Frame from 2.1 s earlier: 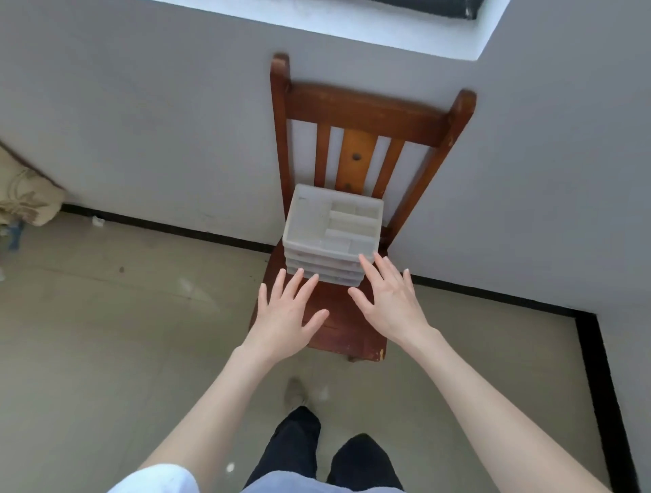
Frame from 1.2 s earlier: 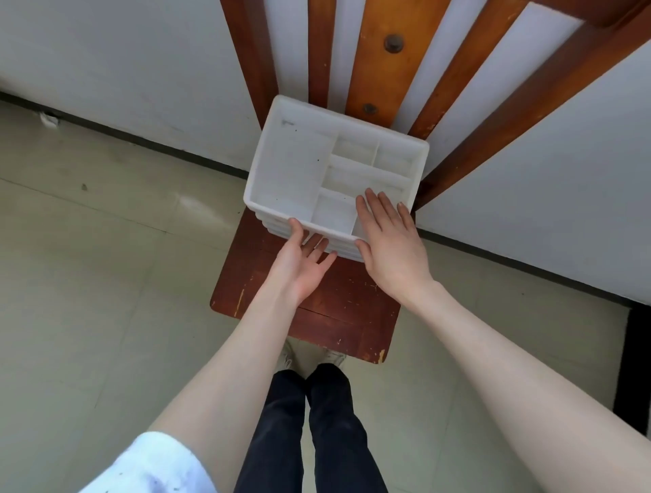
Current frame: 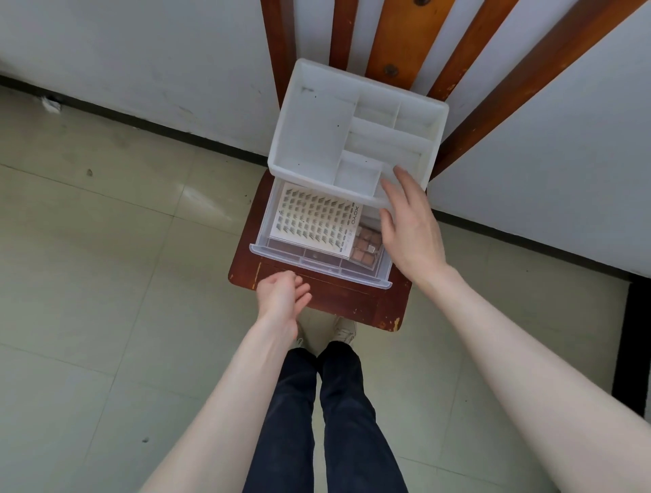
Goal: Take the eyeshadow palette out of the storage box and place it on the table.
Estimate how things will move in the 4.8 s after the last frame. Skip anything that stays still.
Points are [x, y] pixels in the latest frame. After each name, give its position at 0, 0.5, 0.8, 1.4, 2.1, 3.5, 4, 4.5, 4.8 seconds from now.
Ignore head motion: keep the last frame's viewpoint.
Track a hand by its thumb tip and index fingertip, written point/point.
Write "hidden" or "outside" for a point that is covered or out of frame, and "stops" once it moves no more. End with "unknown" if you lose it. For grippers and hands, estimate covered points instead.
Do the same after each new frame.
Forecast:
clear plastic drawer: [324, 242] [324, 242] [324, 242] [324, 242] [324, 242] [324, 242] [347, 211] [349, 216] [349, 216]
clear box of false eyelashes: [316, 219] [316, 219] [317, 214] [298, 224] [235, 236] [257, 225] [277, 171] [290, 178] [385, 181]
brown nine-pan eyeshadow palette: [366, 247] [361, 246] [358, 246] [353, 246] [334, 244] [407, 280] [433, 237] [448, 239] [560, 304]
left hand: [294, 275]/[293, 273] [309, 249]/[310, 244] [314, 234]/[315, 230] [285, 234]/[286, 234] [221, 258]/[231, 246] [244, 248]/[254, 236] [261, 195]/[273, 180] [267, 193]/[278, 185] [353, 160]/[366, 169]
right hand: [386, 208]/[386, 177] [353, 241]/[347, 238] [364, 236]/[351, 229] [361, 255]/[361, 219] [335, 234]/[340, 228] [413, 277]/[407, 272] [432, 241]/[409, 233] [456, 241]/[439, 230] [586, 303]/[570, 292]

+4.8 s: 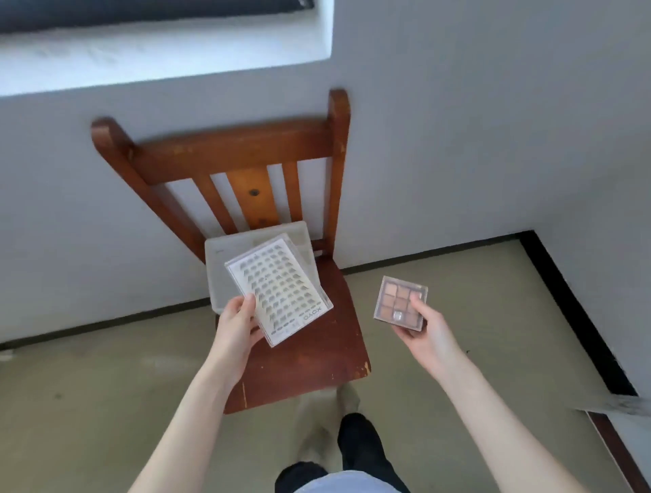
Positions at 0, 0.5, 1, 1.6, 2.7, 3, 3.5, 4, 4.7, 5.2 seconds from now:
clear box of false eyelashes: [279, 290] [624, 427] outside hidden hidden hidden hidden hidden hidden hidden
brown nine-pan eyeshadow palette: [401, 303] outside hidden hidden hidden hidden hidden hidden hidden hidden
left hand: [253, 292]/[265, 290] [581, 378]/[583, 380] outside unknown
right hand: [406, 297]/[399, 295] outside unknown

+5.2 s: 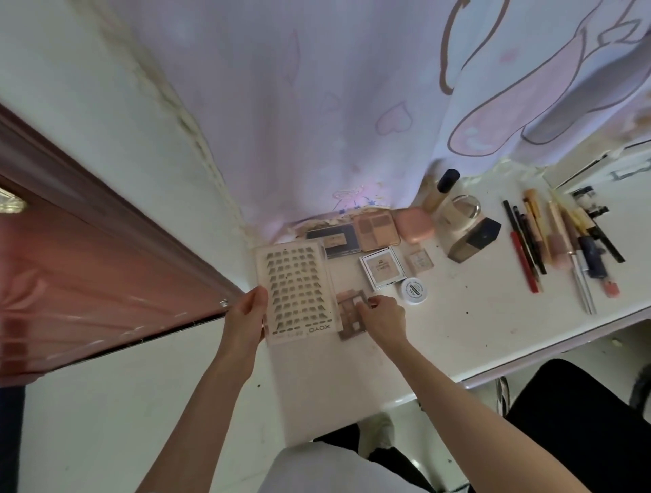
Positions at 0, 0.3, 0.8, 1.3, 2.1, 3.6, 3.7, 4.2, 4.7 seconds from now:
clear box of false eyelashes: [298, 290] [332, 279] [596, 264] outside outside hidden hidden hidden hidden
left hand: [264, 288]/[277, 285] [299, 275]/[311, 270] [542, 277]/[551, 269] [532, 311]/[512, 261] [524, 306]/[508, 264] unknown
right hand: [362, 301]/[361, 307] [383, 275]/[371, 285] [619, 287]/[604, 280] outside outside unknown

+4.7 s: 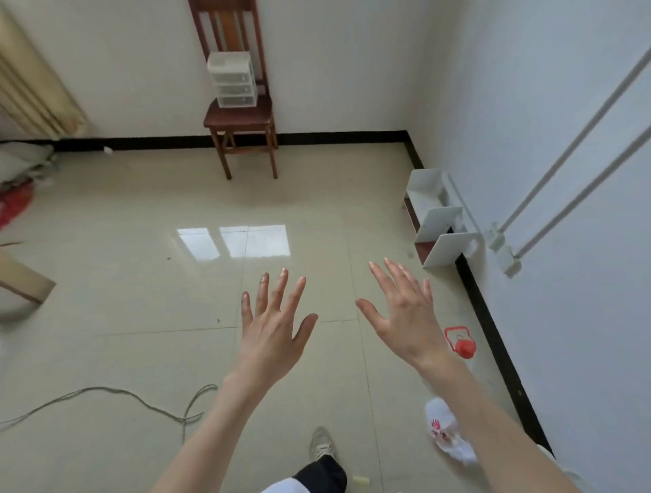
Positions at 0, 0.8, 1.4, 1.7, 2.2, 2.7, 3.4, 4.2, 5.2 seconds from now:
left hand: [312, 315]/[298, 271] [264, 94]/[250, 86] [224, 57]/[213, 50] [210, 41]/[201, 36] [216, 47]/[209, 42] [230, 69]/[225, 74] [223, 83]/[230, 90] [225, 92]/[227, 98] [230, 89]/[229, 94]
right hand: [361, 298]/[371, 258] [288, 88]/[292, 70] [242, 48]/[245, 35] [223, 37]/[227, 25] [226, 33]/[229, 26] [237, 58]/[237, 54] [238, 70]/[238, 63] [237, 67]/[237, 66] [241, 90]/[241, 95]

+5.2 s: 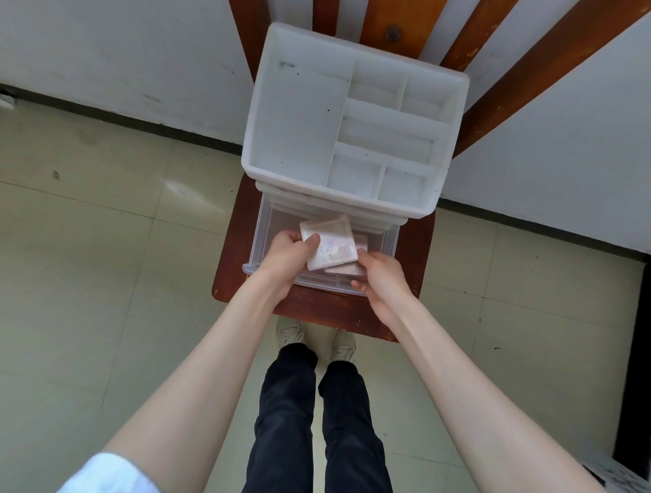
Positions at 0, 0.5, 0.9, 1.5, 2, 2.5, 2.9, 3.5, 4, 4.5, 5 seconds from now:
clear plastic drawer: [323, 254] [323, 254] [322, 245] [326, 224] [290, 227] hidden hidden hidden hidden hidden hidden
white pastel eyeshadow palette: [329, 242] [237, 284] [239, 251] [240, 204] [383, 240] hidden hidden hidden hidden hidden hidden
pink eyeshadow palette with script lettering: [351, 259] [401, 296] [413, 274] [427, 240] [591, 306] hidden hidden hidden hidden hidden hidden
left hand: [316, 236]/[311, 239] [230, 287]/[236, 275] [235, 266]/[240, 251] [244, 226]/[255, 208] [348, 237]/[358, 228] unknown
right hand: [358, 252]/[350, 251] [398, 304]/[390, 298] [408, 286]/[387, 280] [419, 251]/[396, 234] [583, 319]/[564, 304] unknown

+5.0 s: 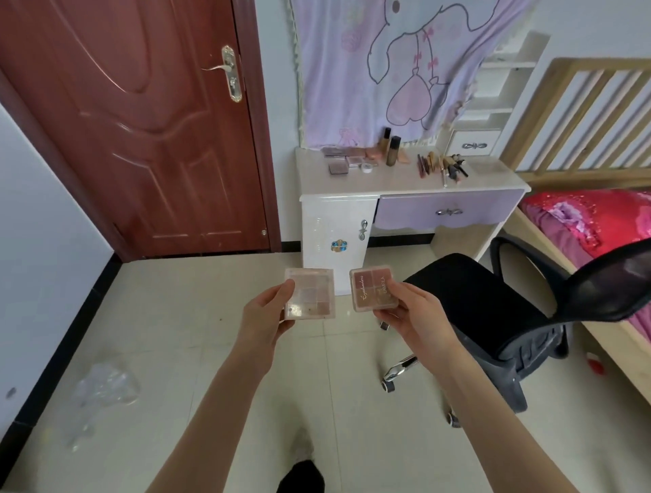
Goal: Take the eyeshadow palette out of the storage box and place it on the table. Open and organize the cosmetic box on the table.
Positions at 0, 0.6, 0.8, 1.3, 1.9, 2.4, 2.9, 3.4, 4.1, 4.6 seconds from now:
white pastel eyeshadow palette: [309, 294] [326, 180] [336, 170] [347, 181] [355, 184] stops
pink eyeshadow palette with script lettering: [373, 289] [368, 172] [375, 160] [377, 172] stops
left hand: [291, 283]/[298, 284] [317, 165]/[321, 170] [329, 156]/[332, 161] [344, 166]/[342, 172] [354, 171]/[348, 174] [366, 177]/[349, 171] [369, 173]/[352, 176] [373, 158]/[359, 150] [327, 159]/[321, 154] [329, 149]/[322, 150]
right hand: [386, 282]/[374, 286] [375, 172]/[370, 172] [382, 161]/[378, 160] [382, 171]/[381, 171] [382, 174]/[381, 175] [381, 173]/[379, 171] [379, 171]/[376, 169] [381, 154]/[375, 145] [335, 156]/[331, 150] [334, 148]/[331, 140]

